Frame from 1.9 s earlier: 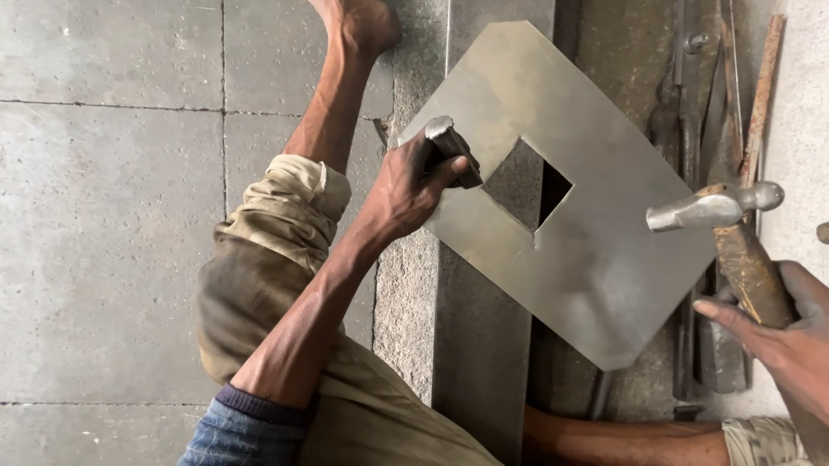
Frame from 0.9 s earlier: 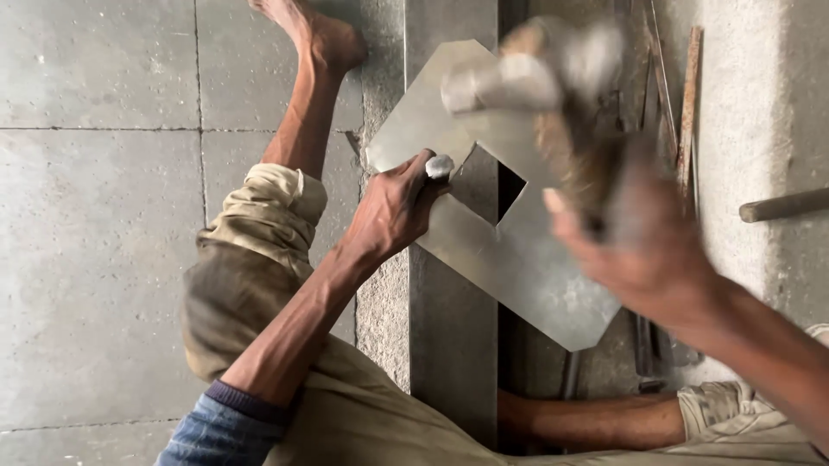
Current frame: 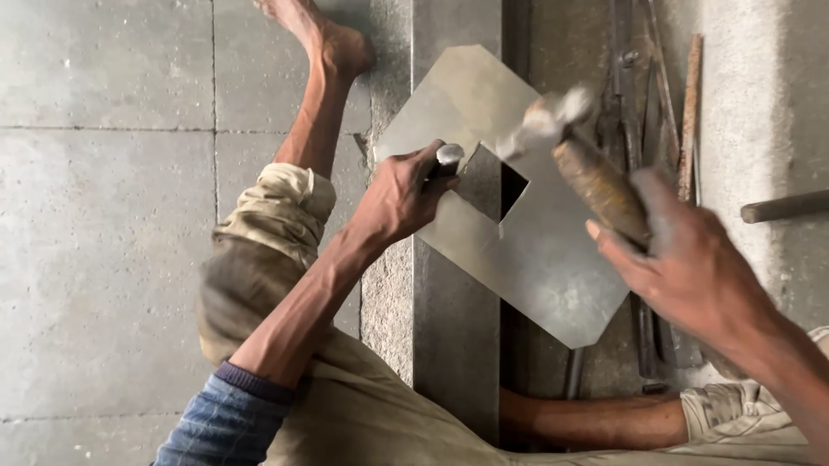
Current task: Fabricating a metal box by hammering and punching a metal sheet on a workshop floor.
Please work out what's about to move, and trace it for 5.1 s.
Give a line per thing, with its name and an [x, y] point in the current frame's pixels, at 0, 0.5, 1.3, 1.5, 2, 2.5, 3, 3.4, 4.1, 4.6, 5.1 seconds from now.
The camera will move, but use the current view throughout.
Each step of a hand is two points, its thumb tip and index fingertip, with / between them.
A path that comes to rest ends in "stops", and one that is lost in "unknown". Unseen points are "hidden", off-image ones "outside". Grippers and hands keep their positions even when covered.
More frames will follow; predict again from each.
metal sheet with square cutout: [516, 201] [520, 209] [524, 167] [506, 153] [497, 156] [497, 156] [497, 156] [497, 156] [497, 156] [497, 156] [518, 176]
ball-peen hammer with wooden handle: [598, 188] [548, 272] [582, 245] [638, 230] [654, 354] [609, 243] [600, 206] [532, 213] [504, 209] [584, 186] [580, 262]
short steel chisel: [447, 163] [423, 122] [395, 190] [404, 188] [407, 179] [423, 178] [423, 180] [419, 190] [434, 192] [440, 191] [418, 152]
left hand: [453, 180]/[447, 167] [434, 131]/[428, 134] [406, 195]/[403, 197] [411, 186]/[405, 190] [415, 182]/[405, 184] [427, 190]/[424, 177] [432, 193]/[427, 177] [432, 200]/[423, 179] [438, 207]/[432, 188] [445, 206]/[439, 188] [427, 158]/[421, 158]
right hand: [591, 234]/[616, 201] [528, 299]/[546, 269] [560, 261]/[571, 244] [602, 261]/[608, 245] [586, 355]/[591, 340] [613, 299]/[645, 230] [607, 278]/[619, 186] [561, 263]/[545, 208] [546, 254]/[526, 217] [588, 254]/[591, 195] [537, 273]/[568, 261]

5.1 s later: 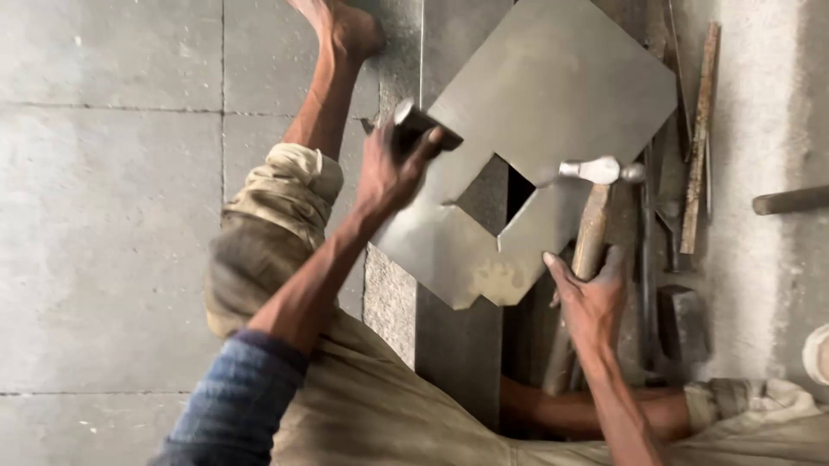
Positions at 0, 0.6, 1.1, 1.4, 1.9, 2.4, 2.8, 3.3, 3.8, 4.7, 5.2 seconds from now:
metal sheet with square cutout: [528, 149] [457, 127] [460, 131] [460, 131] [460, 131] [460, 131] [460, 131] [460, 131] [439, 137] [469, 199] [459, 191]
ball-peen hammer with wooden handle: [591, 239] [622, 109] [672, 226] [665, 234] [707, 138] [548, 147] [637, 134] [620, 137] [588, 239] [561, 327] [515, 193]
short steel chisel: [425, 126] [438, 120] [453, 124] [451, 124] [464, 133] [470, 135] [466, 151] [470, 148] [518, 249] [377, 183] [378, 176]
left hand: [434, 132]/[427, 133] [449, 132]/[441, 130] [460, 138]/[451, 129] [459, 138]/[450, 131] [465, 145]/[464, 124] [469, 152]/[465, 139] [461, 164]/[460, 154] [466, 159]/[466, 147] [514, 230]/[487, 213] [411, 165]/[382, 139] [447, 223]/[417, 135]
right hand: [546, 251]/[578, 238] [585, 150]/[615, 124] [644, 261]/[666, 254] [640, 275]/[669, 258] [662, 218]/[651, 183] [602, 198]/[615, 135] [598, 193]/[605, 124] [601, 196]/[608, 140] [582, 268]/[589, 240] [564, 320]/[562, 287] [543, 238]/[533, 204]

